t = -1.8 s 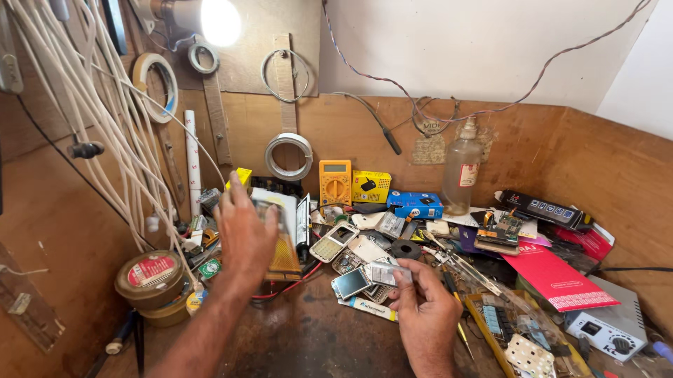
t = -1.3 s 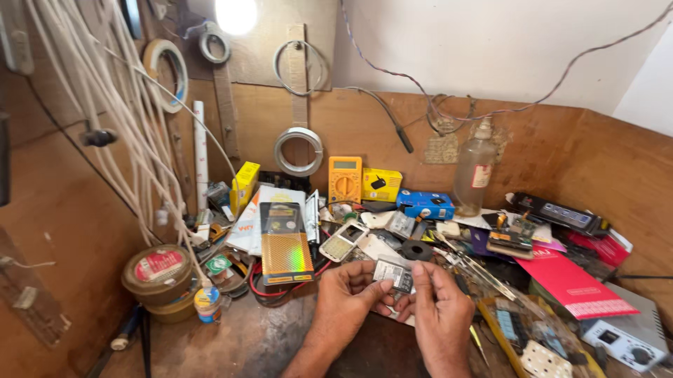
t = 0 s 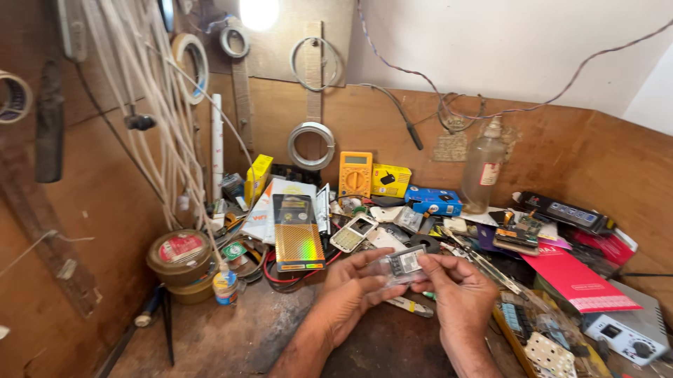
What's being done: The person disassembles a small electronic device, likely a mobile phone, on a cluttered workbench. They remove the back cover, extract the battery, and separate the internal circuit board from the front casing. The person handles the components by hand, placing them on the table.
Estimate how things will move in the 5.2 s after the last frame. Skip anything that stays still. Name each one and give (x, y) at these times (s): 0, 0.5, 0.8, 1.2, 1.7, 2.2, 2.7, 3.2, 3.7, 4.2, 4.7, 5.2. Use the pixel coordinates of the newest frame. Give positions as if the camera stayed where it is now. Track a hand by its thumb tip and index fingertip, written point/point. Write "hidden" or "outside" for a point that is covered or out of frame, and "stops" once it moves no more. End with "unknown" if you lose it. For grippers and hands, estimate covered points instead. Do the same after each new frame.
phone battery: (407, 262) (386, 265) (368, 255) (417, 271) (439, 273) (431, 258) (418, 260) (393, 255) (395, 257) (398, 259) stops
clear plastic battery sleeve: (389, 270) (429, 262) (463, 263) stops
phone circuit board with screen: (395, 263) (395, 263) (395, 263) (395, 263) (406, 264) (380, 244) (383, 261) (387, 256) (387, 256) (388, 254) (389, 255) (391, 260)
left hand: (384, 280)/(391, 255) (379, 264)/(385, 252) (375, 260)/(369, 237) (399, 278)/(384, 236) (399, 281)/(394, 254) (368, 242)/(375, 226) (374, 252)/(385, 244) (391, 265)/(396, 256) (392, 272)/(395, 246) (393, 273)/(398, 248) (395, 275)/(401, 248) (393, 277)/(395, 243)
right hand: (426, 258)/(426, 254) (462, 257)/(463, 265) (463, 264)/(488, 260) (433, 267)/(429, 265) (451, 262)/(443, 262) (433, 263)/(423, 261) (431, 263)/(417, 255) (398, 278)/(404, 255) stops

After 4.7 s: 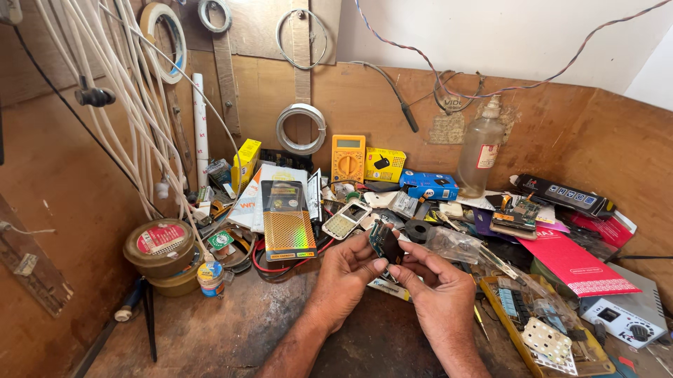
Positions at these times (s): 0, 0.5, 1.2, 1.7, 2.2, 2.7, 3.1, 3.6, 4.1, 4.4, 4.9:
phone circuit board with screen: (379, 242) (382, 246) (392, 249) (392, 249) (393, 250) (395, 250) (399, 249) (400, 248) (407, 245) stops
right hand: (393, 271)/(400, 244) (393, 270)/(396, 243) (404, 261)/(401, 240) (400, 259)/(402, 238) (400, 257)/(403, 236) (403, 257)/(403, 238) (410, 252)/(401, 240) (413, 253)/(406, 239) (431, 248)/(420, 242) stops

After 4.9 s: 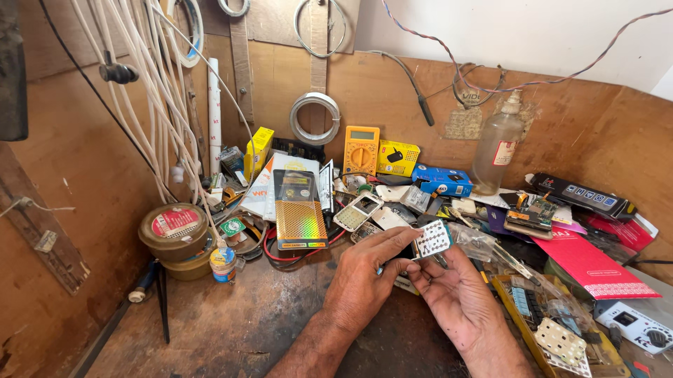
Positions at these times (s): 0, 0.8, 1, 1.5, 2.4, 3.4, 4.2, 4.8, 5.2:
left hand: (405, 262)/(415, 230) (399, 261)/(415, 231) (398, 262)/(415, 232) (398, 261)/(414, 232) (397, 259)/(414, 232) (397, 260)/(413, 230) (412, 274)/(384, 198) (409, 271)/(389, 199) (404, 270)/(392, 201)
right hand: (447, 245)/(435, 239) (442, 246)/(428, 243) (443, 247)/(427, 243) (441, 246)/(428, 244) (441, 246)/(428, 244) (440, 245)/(428, 241) (461, 239)/(443, 233) stops

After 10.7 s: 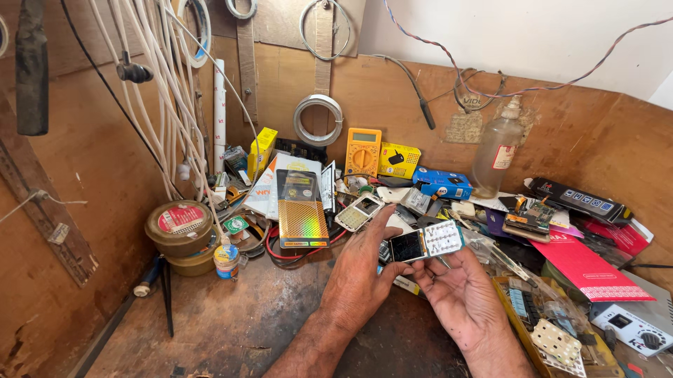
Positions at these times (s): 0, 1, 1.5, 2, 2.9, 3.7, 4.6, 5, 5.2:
phone circuit board with screen: (423, 243) (422, 242) (423, 242) (423, 243) (370, 206) (389, 245) (405, 254) (425, 247) (425, 246)
left hand: (409, 270)/(389, 206) (407, 268)/(390, 205) (409, 268)/(390, 205) (408, 269)/(390, 206) (365, 226)/(368, 217) (387, 244)/(361, 213) (370, 227)/(360, 220) (391, 255)/(373, 220) (391, 265)/(373, 224)
right hand: (456, 245)/(441, 241) (456, 244)/(442, 240) (454, 245)/(441, 240) (456, 245)/(442, 240) (463, 245)/(474, 233) (396, 269)/(415, 238) (400, 271)/(418, 247) (415, 262)/(441, 244) (415, 261)/(440, 244)

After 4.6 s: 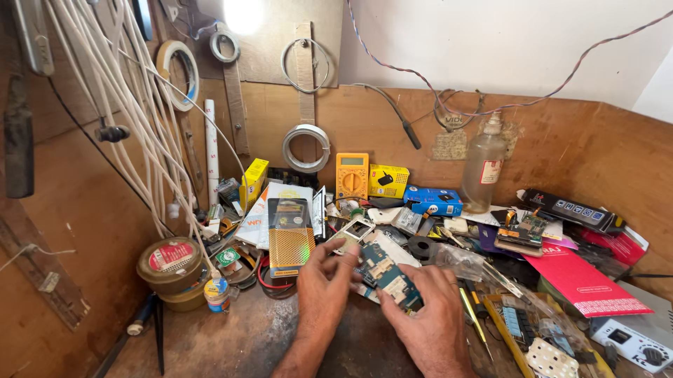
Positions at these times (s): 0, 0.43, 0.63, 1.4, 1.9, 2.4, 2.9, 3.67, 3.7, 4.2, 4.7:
phone circuit board with screen: (388, 277) (409, 268) (408, 267) (408, 268) (414, 267) (416, 268) (428, 263) (434, 260) (434, 261) (439, 258) (429, 260)
beige phone inner frame: (374, 271) (374, 271) (374, 271) (374, 271) (374, 271) (374, 271) (389, 275) (380, 283) (381, 284) (381, 308) (372, 319)
left hand: (353, 251)/(345, 244) (375, 279)/(355, 244) (377, 289)/(357, 248) (349, 277)/(324, 243) (345, 271)/(338, 261) (360, 278)/(365, 267) (379, 293)/(396, 260) (379, 278)/(384, 267) (379, 277)/(384, 267) (382, 289)/(392, 289) (357, 281)/(360, 271)
right hand: (384, 296)/(401, 269) (399, 284)/(424, 264) (399, 284)/(424, 265) (396, 283)/(422, 267) (401, 281)/(426, 265) (406, 280)/(428, 269) (417, 274)/(445, 262) (421, 273)/(449, 260) (420, 273)/(450, 260) (424, 269)/(453, 259) (416, 268)/(443, 258)

